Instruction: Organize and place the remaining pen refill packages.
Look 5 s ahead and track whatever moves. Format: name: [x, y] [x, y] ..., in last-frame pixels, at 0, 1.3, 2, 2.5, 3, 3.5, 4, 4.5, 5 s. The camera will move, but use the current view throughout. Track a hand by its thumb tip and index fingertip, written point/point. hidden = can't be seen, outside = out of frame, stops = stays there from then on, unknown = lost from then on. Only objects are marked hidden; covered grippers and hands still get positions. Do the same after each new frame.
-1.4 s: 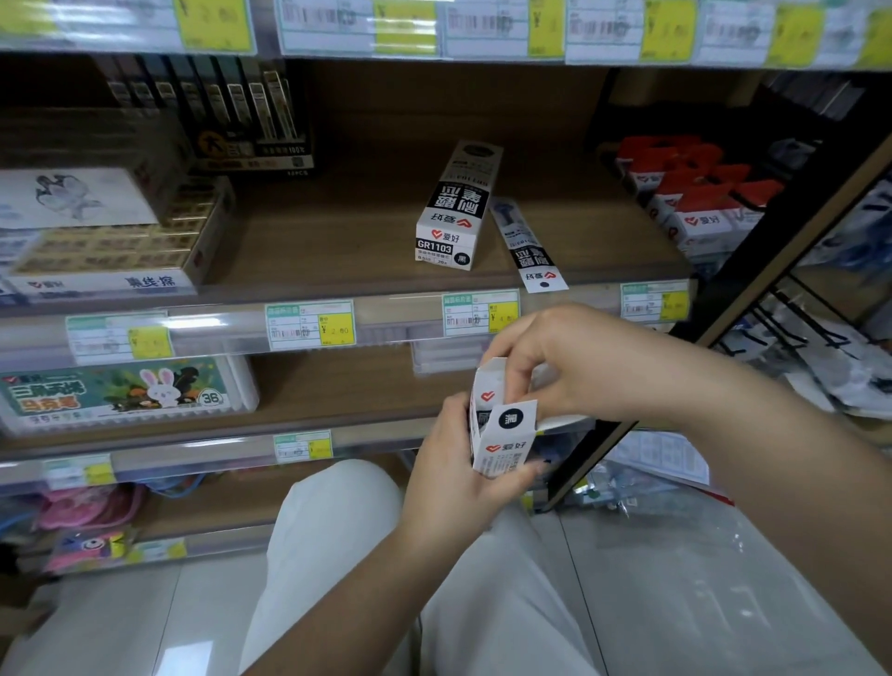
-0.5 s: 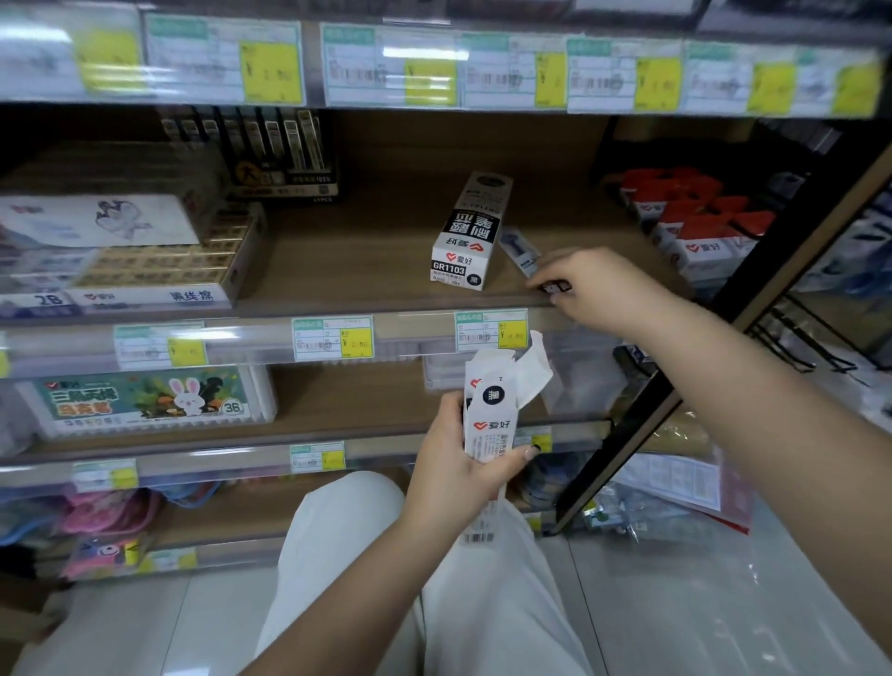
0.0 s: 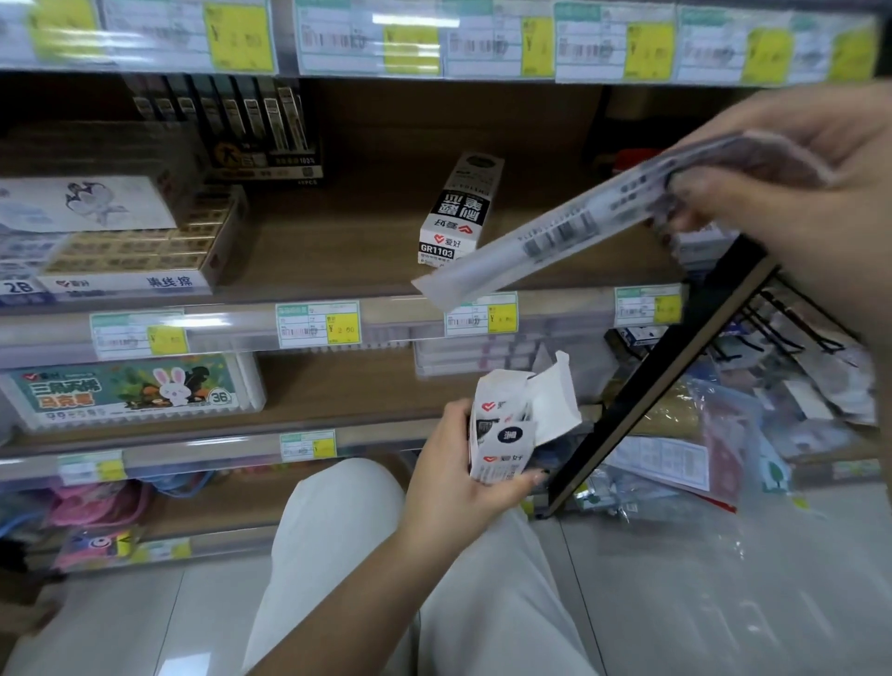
white and black pen refill box: hidden hidden [516, 452] [511, 455] [510, 450] [509, 455] [512, 457] [503, 448] [496, 437]
slim pen refill packet: hidden hidden [530, 380] [510, 403] [509, 396] [499, 416] [501, 407] [501, 401] [484, 388]

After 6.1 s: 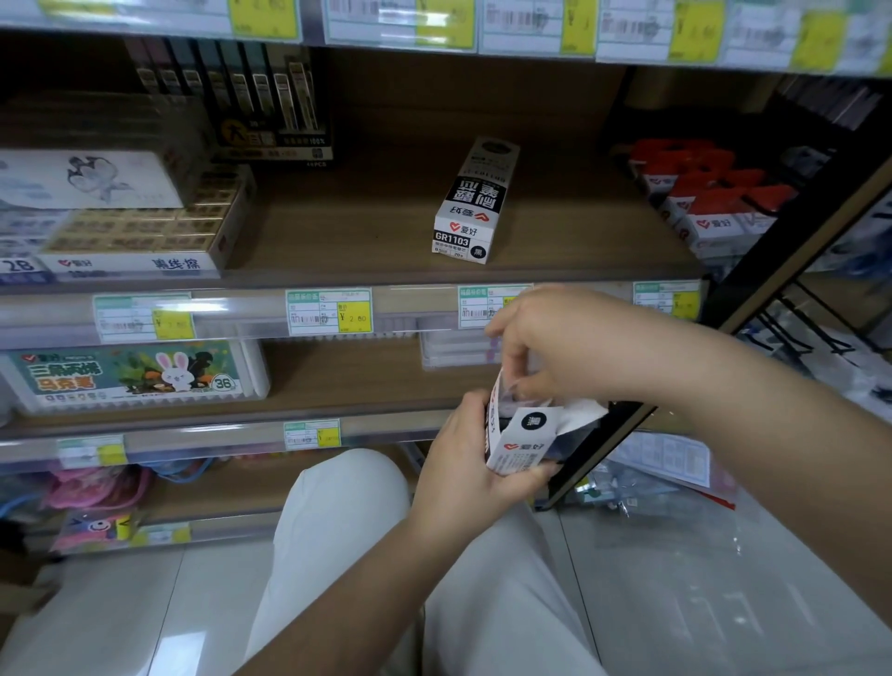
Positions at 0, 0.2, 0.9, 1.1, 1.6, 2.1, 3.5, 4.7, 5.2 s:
right hand: [508, 379]/[521, 395] [508, 380]/[519, 395] [512, 385]/[525, 402] [503, 389]/[504, 405] [504, 381]/[505, 394] [487, 383]/[485, 383] [503, 383]/[507, 395] [493, 385]/[496, 396] [509, 395]/[508, 406]

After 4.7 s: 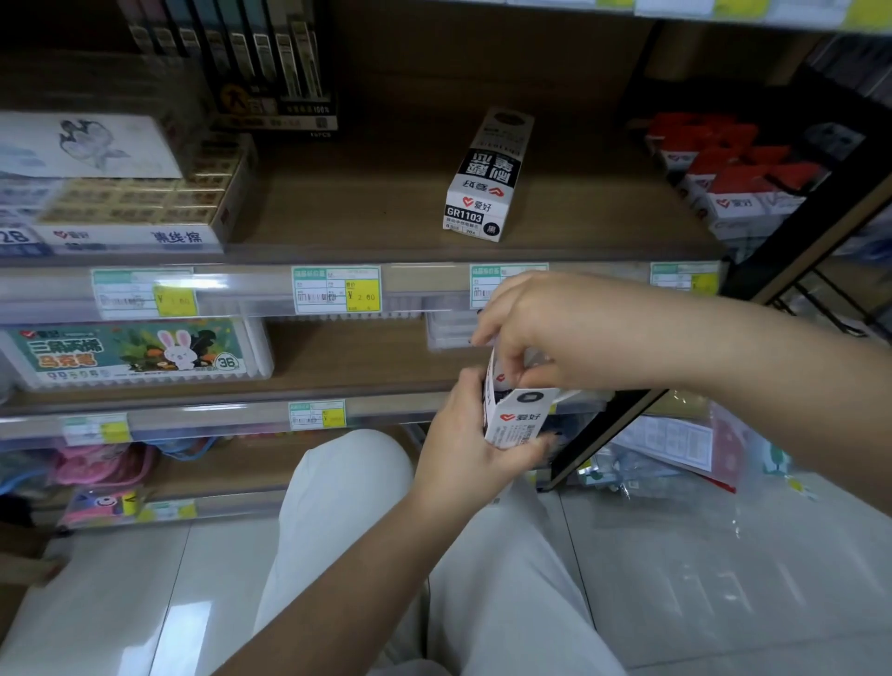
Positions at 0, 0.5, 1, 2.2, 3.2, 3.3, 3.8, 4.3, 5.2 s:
white and black pen refill box: [517, 413] [519, 425] [510, 413] [532, 437] [519, 427] [519, 429] [508, 424] [483, 404] [503, 412]
left hand: [557, 435]/[513, 388] [560, 442]/[516, 393] [555, 443]/[509, 384] [563, 465]/[523, 398] [558, 453]/[514, 397] [558, 453]/[511, 392] [550, 447]/[504, 394] [530, 418]/[480, 375] [517, 377]/[510, 337]
right hand: [507, 368]/[509, 379] [522, 378]/[520, 389] [512, 372]/[520, 378] [542, 415]/[523, 424] [526, 379]/[529, 376] [517, 390]/[532, 392] [498, 385]/[501, 398] [505, 372]/[471, 310] [508, 359]/[489, 361]

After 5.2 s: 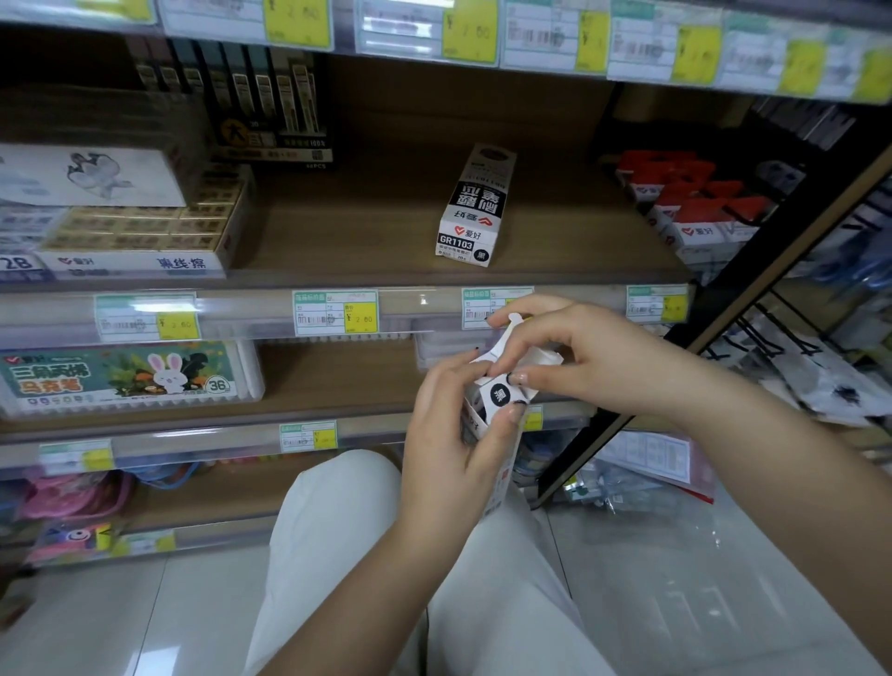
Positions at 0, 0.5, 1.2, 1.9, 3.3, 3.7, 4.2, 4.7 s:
white and black pen refill box: [499, 425] [497, 432] [492, 437] [484, 437] [485, 448] [483, 447] [482, 436] [480, 437]
left hand: [512, 392]/[503, 355] [472, 372]/[498, 379] [519, 401]/[507, 365] [500, 408]/[496, 364] [492, 400]/[494, 378] [498, 406]/[492, 371] [492, 379]/[485, 362] [472, 358]/[476, 345]
right hand: [502, 375]/[485, 377] [499, 373]/[485, 374] [504, 399]/[488, 367] [495, 402]/[487, 358] [481, 422]/[501, 418] [491, 405]/[493, 396] [494, 379]/[497, 363] [472, 380]/[484, 330]

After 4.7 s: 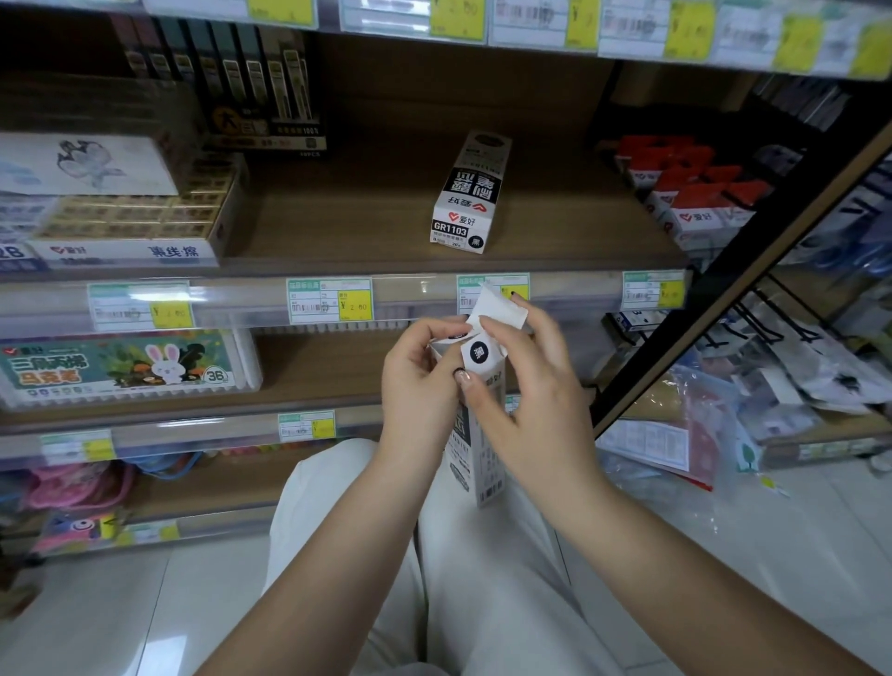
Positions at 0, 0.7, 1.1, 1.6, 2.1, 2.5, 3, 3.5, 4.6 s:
white and black pen refill box: [474, 422] [485, 410] [485, 409] [497, 408] [495, 406] [490, 401] [488, 403] [487, 403] [468, 420]
left hand: [467, 344]/[470, 331] [469, 343]/[490, 329] [479, 349]/[485, 333] [501, 361]/[502, 330] [496, 358]/[498, 330] [499, 365]/[463, 327] [493, 364]/[474, 299] [483, 363]/[471, 311] [452, 325]/[464, 321]
right hand: [464, 366]/[477, 316] [505, 349]/[485, 314] [501, 355]/[475, 329] [520, 351]/[526, 345] [505, 335]/[490, 321] [510, 326]/[493, 322] [490, 344]/[497, 328] [499, 338]/[496, 326] [485, 340]/[476, 323]

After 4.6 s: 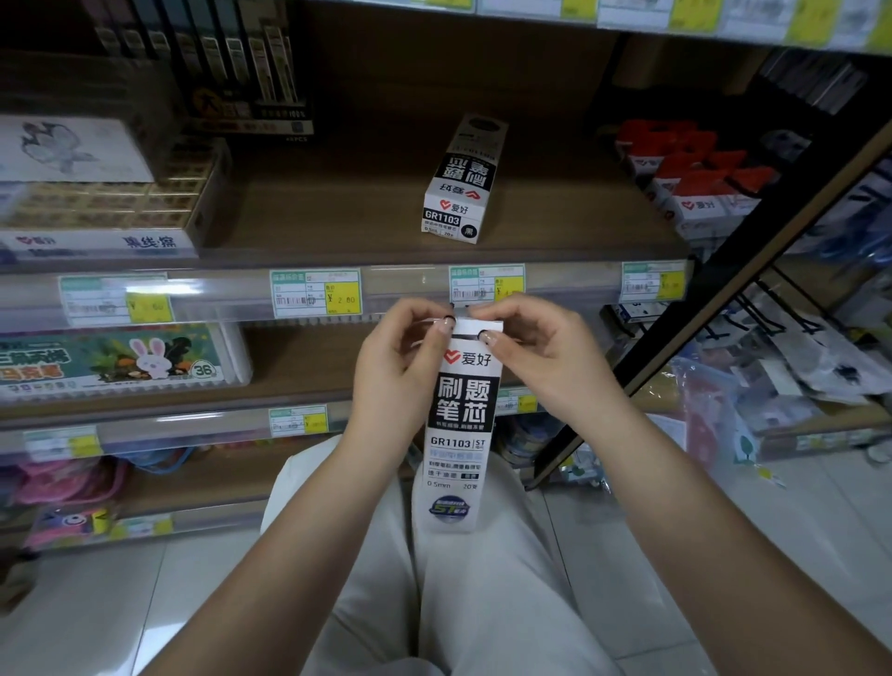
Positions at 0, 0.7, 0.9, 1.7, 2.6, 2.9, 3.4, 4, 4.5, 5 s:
white and black pen refill box: [460, 418] [475, 402] [473, 404] [465, 405] [460, 406] [453, 404] [455, 406] [449, 405] stops
left hand: [444, 319]/[456, 315] [458, 318]/[463, 317] [458, 321]/[462, 321] [442, 327]/[448, 323] [448, 340]/[440, 322] [435, 335]/[430, 325] [432, 345]/[426, 330] [427, 343]/[423, 332] [429, 338]/[431, 324] [434, 348]/[429, 327]
right hand: [478, 334]/[468, 317] [486, 325]/[478, 308] [486, 326]/[475, 309] [477, 333]/[458, 308] [469, 327]/[463, 322] [464, 336]/[452, 323] [457, 333]/[439, 321] [454, 327]/[427, 316] [451, 331]/[430, 321] [447, 336]/[426, 321]

